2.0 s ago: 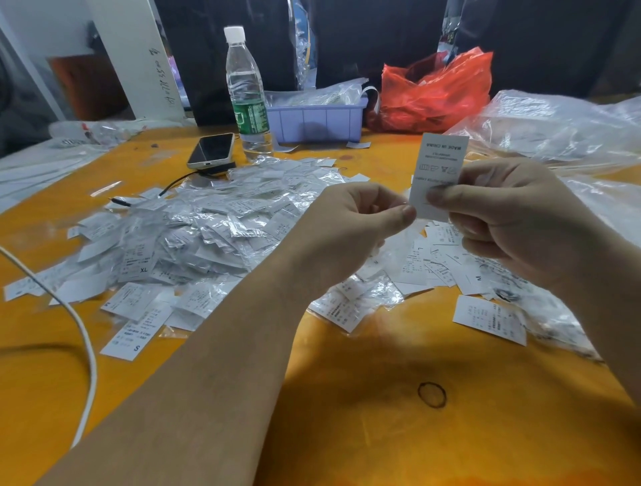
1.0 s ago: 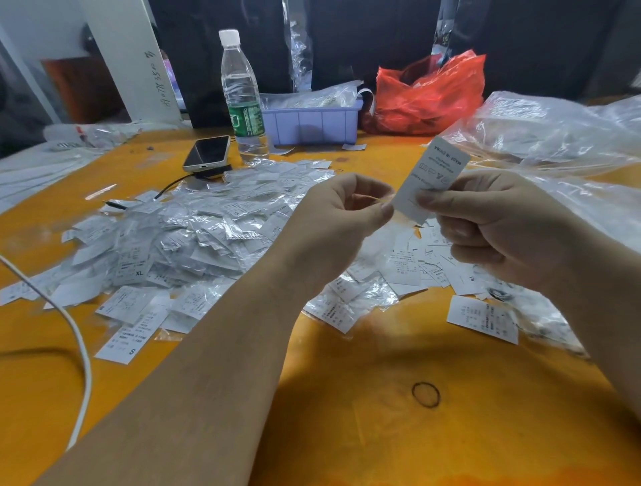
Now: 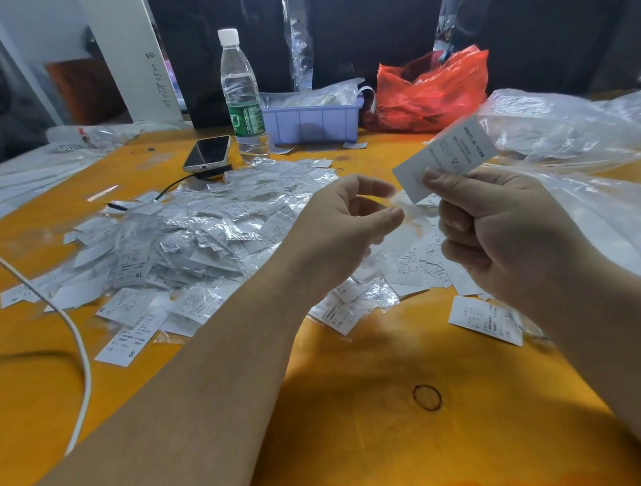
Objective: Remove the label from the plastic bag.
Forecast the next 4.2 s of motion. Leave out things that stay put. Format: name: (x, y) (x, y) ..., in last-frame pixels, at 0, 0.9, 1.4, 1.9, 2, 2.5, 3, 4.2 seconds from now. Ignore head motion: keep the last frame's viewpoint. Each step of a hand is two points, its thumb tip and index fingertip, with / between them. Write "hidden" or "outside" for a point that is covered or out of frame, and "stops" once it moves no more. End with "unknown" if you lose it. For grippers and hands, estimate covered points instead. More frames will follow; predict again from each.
white size L label: (445, 160) (426, 184) (418, 186) (441, 175) (446, 172) (439, 177) (440, 181) (426, 187)
small clear plastic sleeve: (387, 240) (375, 231) (376, 236) (383, 243) (384, 243) (387, 241) (391, 243) (383, 243)
left hand: (403, 213)/(400, 195) (387, 197)/(388, 196) (388, 204)/(399, 205) (399, 212)/(399, 216) (397, 211)/(399, 216) (411, 213)/(399, 224) (420, 219)/(406, 224) (417, 217)/(396, 210)
right hand: (423, 175)/(429, 187) (406, 201)/(398, 195) (400, 211)/(398, 207) (421, 186)/(415, 195) (424, 181)/(417, 191) (429, 195)/(413, 208) (432, 202)/(422, 215) (418, 216)/(388, 221)

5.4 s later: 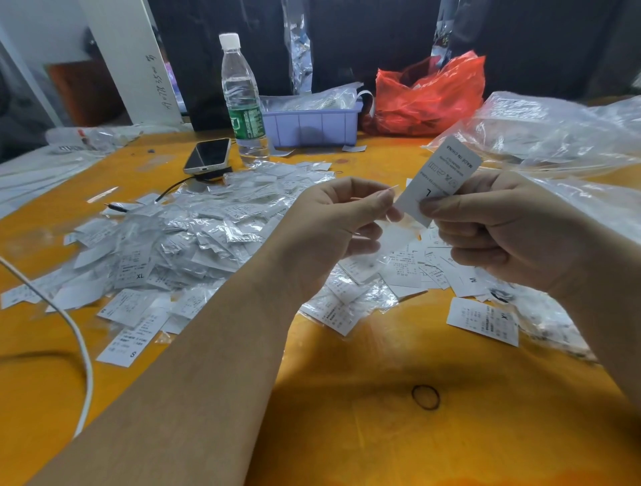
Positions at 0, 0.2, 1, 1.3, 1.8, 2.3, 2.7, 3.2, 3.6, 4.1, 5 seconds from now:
white size L label: (438, 181) (441, 178) (437, 184) (441, 180) (449, 171) (436, 181) (432, 186) (430, 188) (429, 189) (442, 175) (431, 188)
left hand: (394, 199)/(396, 203) (393, 197)/(396, 203) (394, 199)/(395, 205) (392, 197)/(392, 202) (389, 200)/(391, 205) (390, 202)/(390, 205) (394, 210)/(390, 202) (387, 209)/(392, 199) (393, 211)/(396, 201) stops
right hand: (426, 215)/(417, 218) (431, 212)/(416, 213) (423, 216)/(407, 220) (421, 211)/(410, 212) (429, 198)/(414, 198) (421, 211)/(410, 214) (413, 217)/(406, 214) (419, 218)/(409, 219) (420, 211)/(399, 207) (424, 199)/(425, 212) (417, 218)/(425, 216)

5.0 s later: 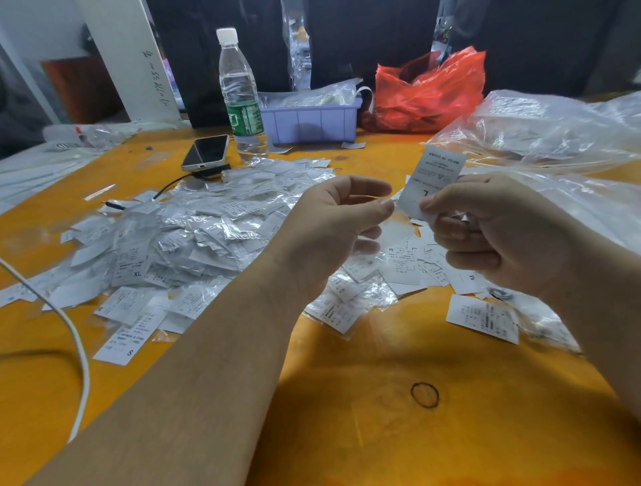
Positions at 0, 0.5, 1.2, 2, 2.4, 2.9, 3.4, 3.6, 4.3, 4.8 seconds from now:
white size L label: (431, 184) (426, 191) (432, 179) (423, 186) (425, 188) (420, 185) (414, 195) (412, 198) (386, 214) (380, 220)
small clear plastic sleeve: (387, 231) (386, 230) (383, 228) (385, 230) (385, 228) (383, 225) stops
left hand: (392, 208)/(397, 194) (392, 204)/(395, 191) (390, 207)/(391, 194) (398, 215)/(393, 192) (401, 215)/(397, 192) (399, 212)/(392, 189) (393, 210)/(385, 188) (394, 208)/(386, 187) (402, 217)/(392, 190) (398, 213)/(387, 188)
right hand: (417, 215)/(425, 212) (426, 214)/(441, 220) (420, 204)/(413, 205) (410, 209)/(403, 216) (422, 183)/(420, 198) (422, 183)/(419, 192) (418, 190)/(428, 205) (411, 200)/(415, 214) (404, 197)/(406, 214) (411, 202)/(412, 212)

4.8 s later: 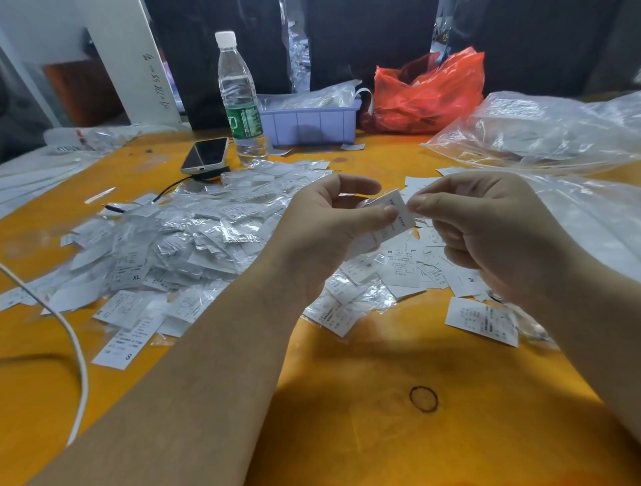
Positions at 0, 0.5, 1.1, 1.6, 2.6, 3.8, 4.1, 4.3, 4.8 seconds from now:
white size M label: hidden hidden hidden hidden (365, 208) hidden hidden hidden (397, 203)
small clear plastic sleeve: hidden hidden hidden hidden (413, 219) (400, 227) (402, 226) (398, 227) (399, 241)
left hand: (396, 215)/(385, 190) (392, 209)/(383, 203) (367, 204)/(366, 194) (316, 234)/(318, 210) (367, 196)/(363, 180) (385, 212)/(389, 221) (383, 211)/(386, 222) (382, 213)/(386, 222) (387, 223)/(387, 233)
right hand: (409, 204)/(410, 215) (395, 221)/(394, 230) (405, 206)/(399, 219) (382, 280)/(403, 259) (400, 258)/(382, 204) (403, 215)/(405, 221) (399, 215)/(399, 229) (401, 215)/(393, 233) (409, 218)/(412, 219)

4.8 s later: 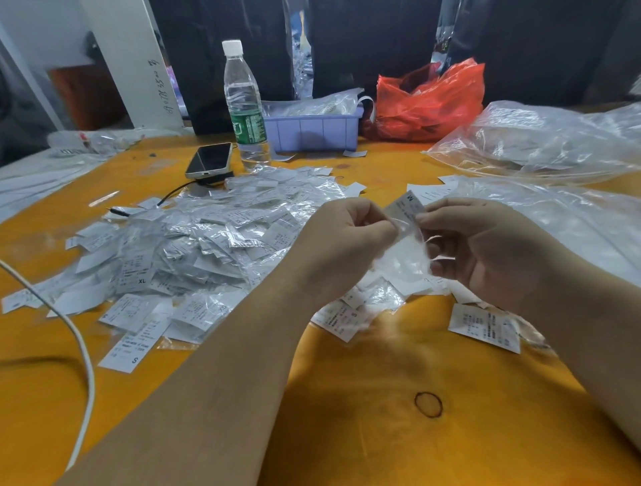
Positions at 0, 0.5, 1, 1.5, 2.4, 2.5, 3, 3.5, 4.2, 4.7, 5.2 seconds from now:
white size M label: (402, 210) (441, 207) (438, 216) (434, 234) (439, 253) (438, 255) (438, 240) (433, 222) (434, 211) (442, 198) (435, 210)
small clear plastic sleeve: (403, 248) (383, 251) (389, 248) (387, 246) (392, 253) (390, 253) (391, 242) (394, 232) (391, 225) (387, 219) (388, 220)
left hand: (392, 230)/(391, 240) (378, 235)/(375, 229) (392, 220)/(395, 232) (399, 217)/(398, 235) (399, 239)/(410, 239) (392, 246)/(407, 239) (396, 230)/(404, 235) (408, 242)/(407, 247) (415, 240)/(403, 247) (407, 230)/(398, 239) (410, 226)/(391, 243)
right hand: (413, 226)/(416, 227) (435, 209)/(443, 199) (426, 193)/(425, 205) (413, 222)/(403, 225) (410, 251)/(411, 252) (413, 251)/(416, 250) (414, 225)/(419, 231) (413, 195)/(420, 217) (419, 190)/(432, 209) (431, 178)/(444, 198) (424, 187)/(437, 206)

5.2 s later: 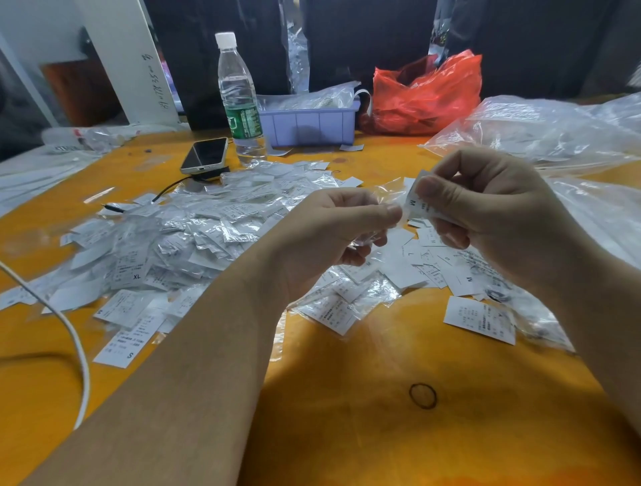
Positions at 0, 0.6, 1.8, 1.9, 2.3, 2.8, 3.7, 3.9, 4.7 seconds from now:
white size M label: (430, 200) (428, 202) (413, 224) (414, 222) (396, 219) (375, 212) hidden hidden hidden
white printed label: hidden hidden hidden hidden hidden hidden (401, 259) (399, 258) (418, 236)
left hand: (405, 218)/(386, 235) (400, 212)/(387, 236) (386, 217)/(388, 228) (386, 218)/(389, 230) (389, 218)/(395, 226) (395, 223)/(392, 209) (340, 236)/(335, 207) (336, 229)/(331, 194) (415, 227)/(418, 236)
right hand: (419, 178)/(431, 197) (420, 181)/(427, 199) (408, 218)/(400, 212) (411, 213)/(400, 207) (410, 218)/(400, 196) (405, 219)/(403, 194) (399, 270)/(391, 246) (392, 279)/(392, 271) (476, 198)/(456, 194)

